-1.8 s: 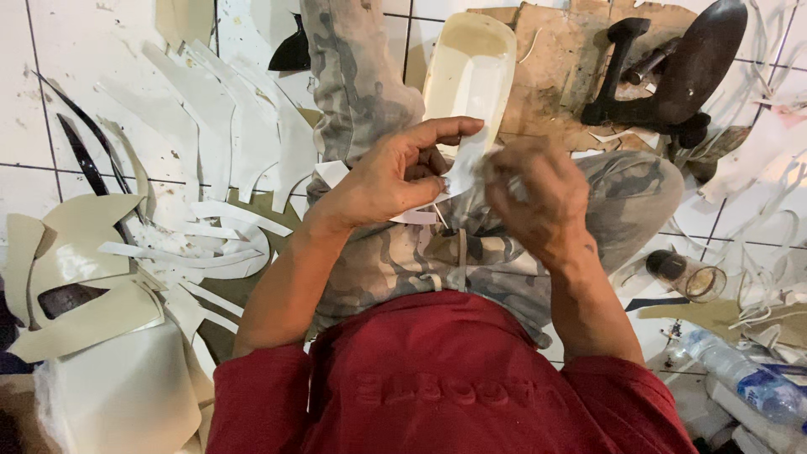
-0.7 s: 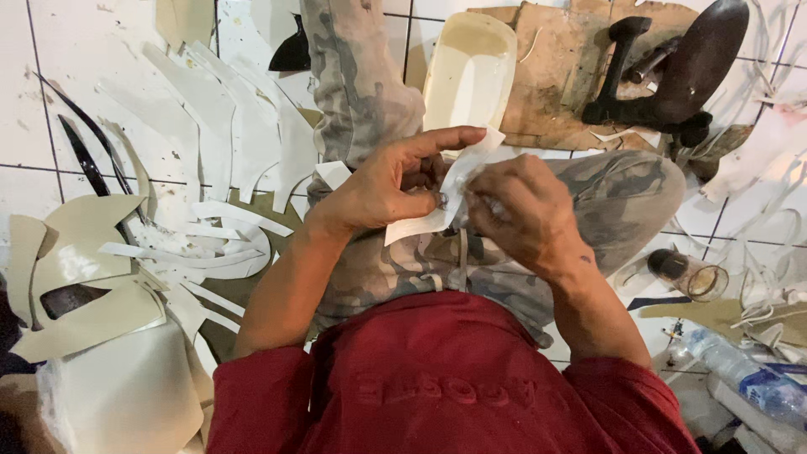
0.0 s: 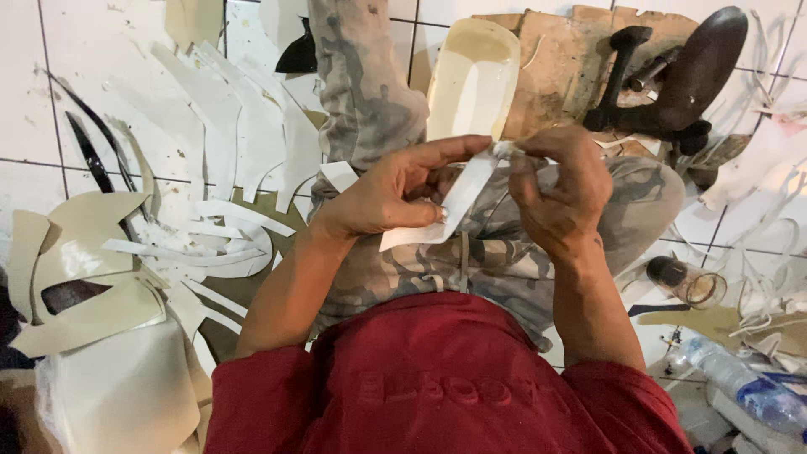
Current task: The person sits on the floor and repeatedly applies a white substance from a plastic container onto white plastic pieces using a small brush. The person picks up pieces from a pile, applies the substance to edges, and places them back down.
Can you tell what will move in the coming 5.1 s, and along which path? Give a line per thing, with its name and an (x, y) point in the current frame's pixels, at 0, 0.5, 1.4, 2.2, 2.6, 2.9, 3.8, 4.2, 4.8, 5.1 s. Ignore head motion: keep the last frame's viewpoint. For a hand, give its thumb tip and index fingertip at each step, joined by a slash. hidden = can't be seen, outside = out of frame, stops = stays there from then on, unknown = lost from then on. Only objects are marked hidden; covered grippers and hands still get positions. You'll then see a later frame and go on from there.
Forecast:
small whitish glue applicator: (502, 150) (461, 135) (487, 132) (465, 169) (469, 162) (474, 132) (472, 133) (458, 145) (481, 122) (466, 141)
angled white strip: (454, 208) (435, 162) (439, 62) (456, 98) (473, 92) (473, 107) (461, 137) (456, 158) (455, 152) (438, 167)
left hand: (446, 217)/(481, 146) (423, 150)/(401, 85) (433, 145)/(437, 112) (439, 167)/(455, 104) (444, 174)/(461, 110) (448, 185)/(462, 120) (446, 193)/(468, 115) (447, 161)/(468, 113) (446, 181)/(455, 117) (444, 163)/(453, 124)
right hand: (524, 150)/(524, 149) (465, 133)/(468, 131) (497, 132)/(496, 126) (475, 172)/(472, 167) (477, 159)/(477, 154) (493, 126)/(490, 124) (490, 131)/(483, 129) (482, 138)/(477, 134) (500, 122)/(500, 117) (478, 143)/(479, 138)

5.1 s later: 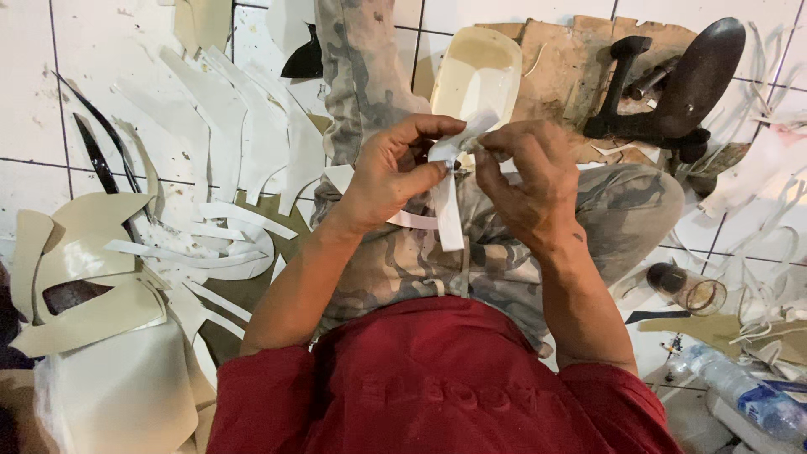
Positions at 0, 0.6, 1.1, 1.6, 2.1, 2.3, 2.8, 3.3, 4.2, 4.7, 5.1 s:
small whitish glue applicator: (470, 145) (494, 141) (474, 144) (515, 124) (567, 141) (558, 135) (555, 135) (548, 134) stops
angled white strip: (443, 170) (447, 169) (450, 183) (429, 184) (109, 182) (119, 197) (156, 155) (145, 156) (154, 157) stops
bunch of thin black strips: (107, 153) (107, 153) (107, 153) (107, 153) (107, 153) (107, 153) (107, 153) (107, 153) (115, 150) (98, 222) (81, 291)
left hand: (448, 166)/(458, 128) (449, 187)/(469, 112) (453, 192)/(480, 115) (424, 197)/(439, 110) (111, 171)/(74, 151) (130, 204)/(106, 185) (152, 159)/(144, 144) (128, 165)/(121, 151) (135, 178)/(110, 169) unknown
right hand: (482, 146)/(484, 142) (509, 142)/(508, 139) (491, 141)/(490, 138) (530, 128)/(532, 124) (581, 153)/(579, 150) (570, 142)/(571, 136) (566, 140)/(568, 138) (559, 140)/(561, 135) (561, 140)/(563, 137) (560, 140)/(562, 133) (560, 141)/(559, 140)

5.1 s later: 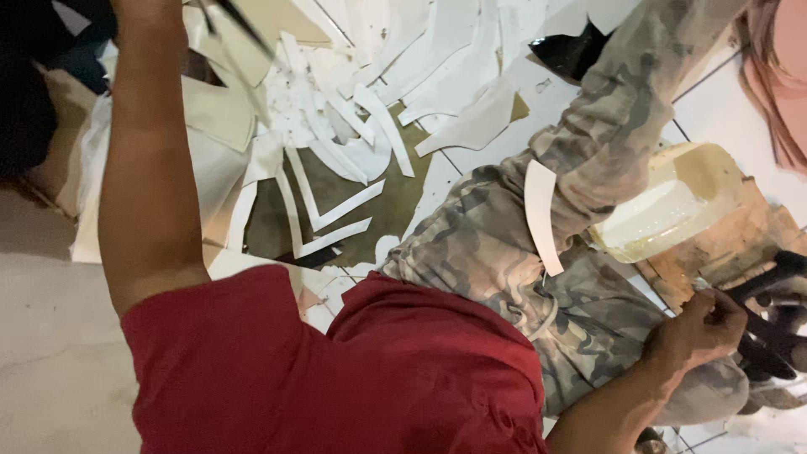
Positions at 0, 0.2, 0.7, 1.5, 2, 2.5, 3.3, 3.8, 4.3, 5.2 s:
small whitish glue applicator: (700, 285) (695, 284) (690, 289) (695, 289) (698, 288) (702, 285) (707, 276) (703, 270) (706, 279) (699, 258)
bunch of thin black strips: (212, 77) (182, 106) (205, 144) (254, 173) stops
right hand: (710, 297)/(708, 295) (704, 297)/(704, 295) (698, 302)/(699, 298) (706, 303)/(703, 300) (705, 301)/(708, 298) (710, 296)/(709, 296) (715, 287)/(715, 285) (713, 281)/(713, 282) (716, 287)/(719, 290) (702, 268)/(705, 266)

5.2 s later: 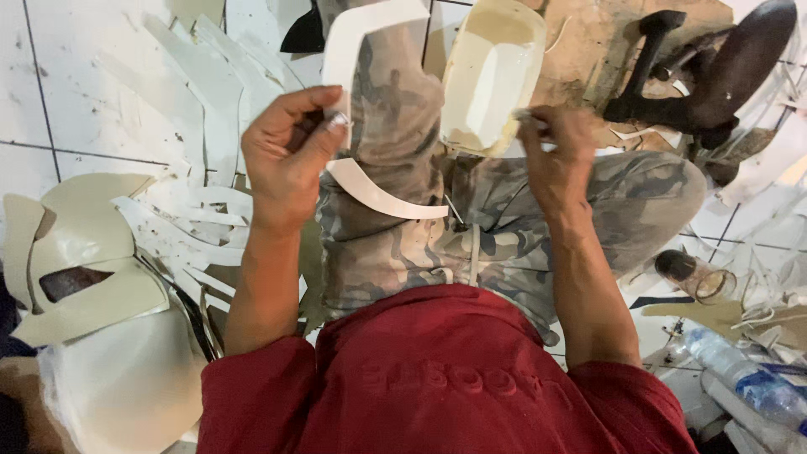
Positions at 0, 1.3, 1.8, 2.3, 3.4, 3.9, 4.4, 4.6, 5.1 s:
small whitish glue applicator: (521, 116) (519, 124) (491, 161) (493, 150) (515, 130) (505, 137) (488, 164) (523, 128) (540, 119)
angled white strip: (343, 38) (510, 68) (511, 84) (504, 101) (490, 133) (485, 146) (486, 154) (487, 171) (474, 172)
left hand: (339, 122)/(334, 94) (470, 150)/(500, 97) (466, 153)/(504, 99) (469, 162)/(501, 106) (468, 164)/(504, 103) (473, 151)/(495, 120) (473, 175)/(510, 106) (482, 186)/(513, 115) (477, 164)/(502, 107)
right hand: (531, 122)/(529, 120) (529, 129)/(531, 125) (505, 155)/(508, 159) (508, 145)/(507, 146) (524, 130)/(524, 129) (521, 138)/(521, 135) (511, 151)/(515, 152) (541, 127)/(542, 126) (554, 120)/(555, 120)

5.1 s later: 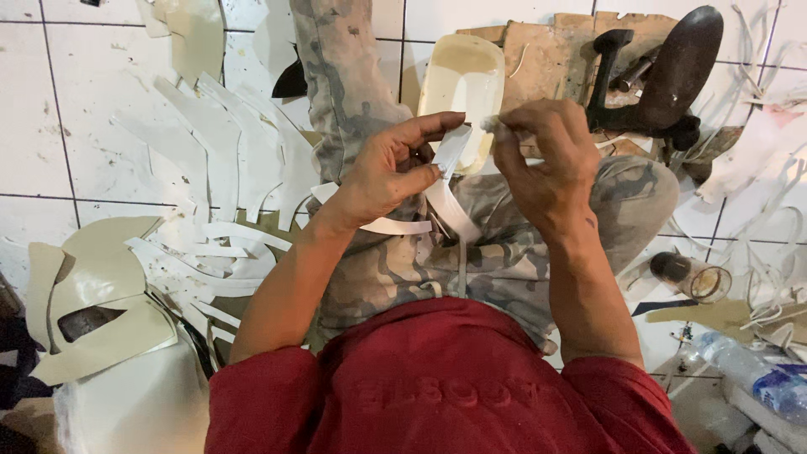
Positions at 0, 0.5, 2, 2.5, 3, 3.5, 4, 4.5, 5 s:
small whitish glue applicator: (489, 125) (473, 125) (483, 159) (487, 146) (463, 165) (480, 132) (460, 163) (483, 135) (469, 161)
angled white strip: (440, 179) (440, 185) (456, 74) (473, 83) (472, 97) (477, 102) (461, 94) (470, 109) (470, 131)
left hand: (442, 171)/(458, 118) (438, 174)/(455, 123) (443, 129)/(452, 92) (446, 142)/(465, 98) (443, 156)/(470, 108) (444, 170)/(471, 118) (446, 158)/(468, 110) (436, 175)/(473, 125) (451, 167)/(473, 123)
right hand: (503, 125)/(501, 124) (489, 121)/(490, 118) (475, 156)/(483, 155) (498, 146)/(501, 140) (477, 157)/(477, 160) (496, 133)/(495, 132) (475, 154)/(475, 154) (498, 135)/(497, 134) (481, 155)/(482, 155)

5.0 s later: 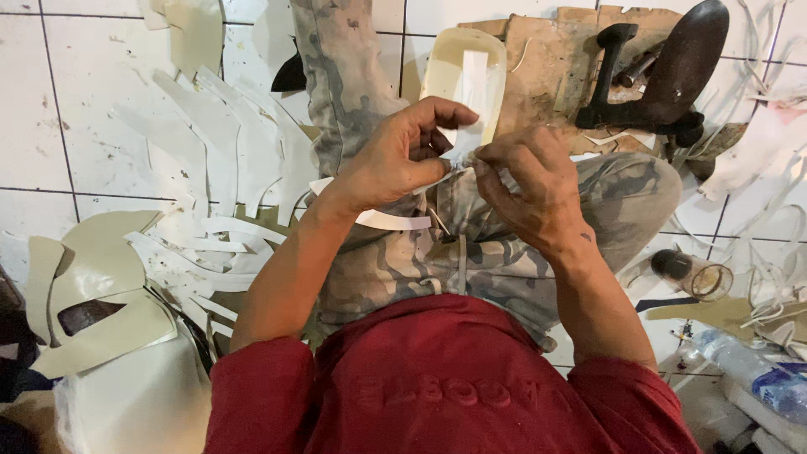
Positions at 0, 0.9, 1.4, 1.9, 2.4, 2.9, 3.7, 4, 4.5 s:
small whitish glue applicator: (468, 159) (465, 164) (482, 151) (501, 126) (503, 139) (542, 129) stops
angled white strip: (469, 129) (455, 174) (452, 196) (452, 194) (459, 202) (195, 154) (137, 256) (76, 225) (70, 204)
left hand: (450, 165)/(472, 120) (440, 177)/(471, 123) (439, 198)/(478, 127) (443, 203)/(487, 114) (442, 213)/(489, 119) (217, 191)/(180, 131) (135, 264)/(113, 255) (66, 236)/(59, 234) (59, 214)/(41, 204)
right hand: (480, 153)/(480, 153) (483, 160)/(482, 159) (490, 158)/(489, 157) (522, 124)/(519, 121) (532, 135)/(533, 130) (557, 131)/(558, 127) (549, 134)/(550, 131) stops

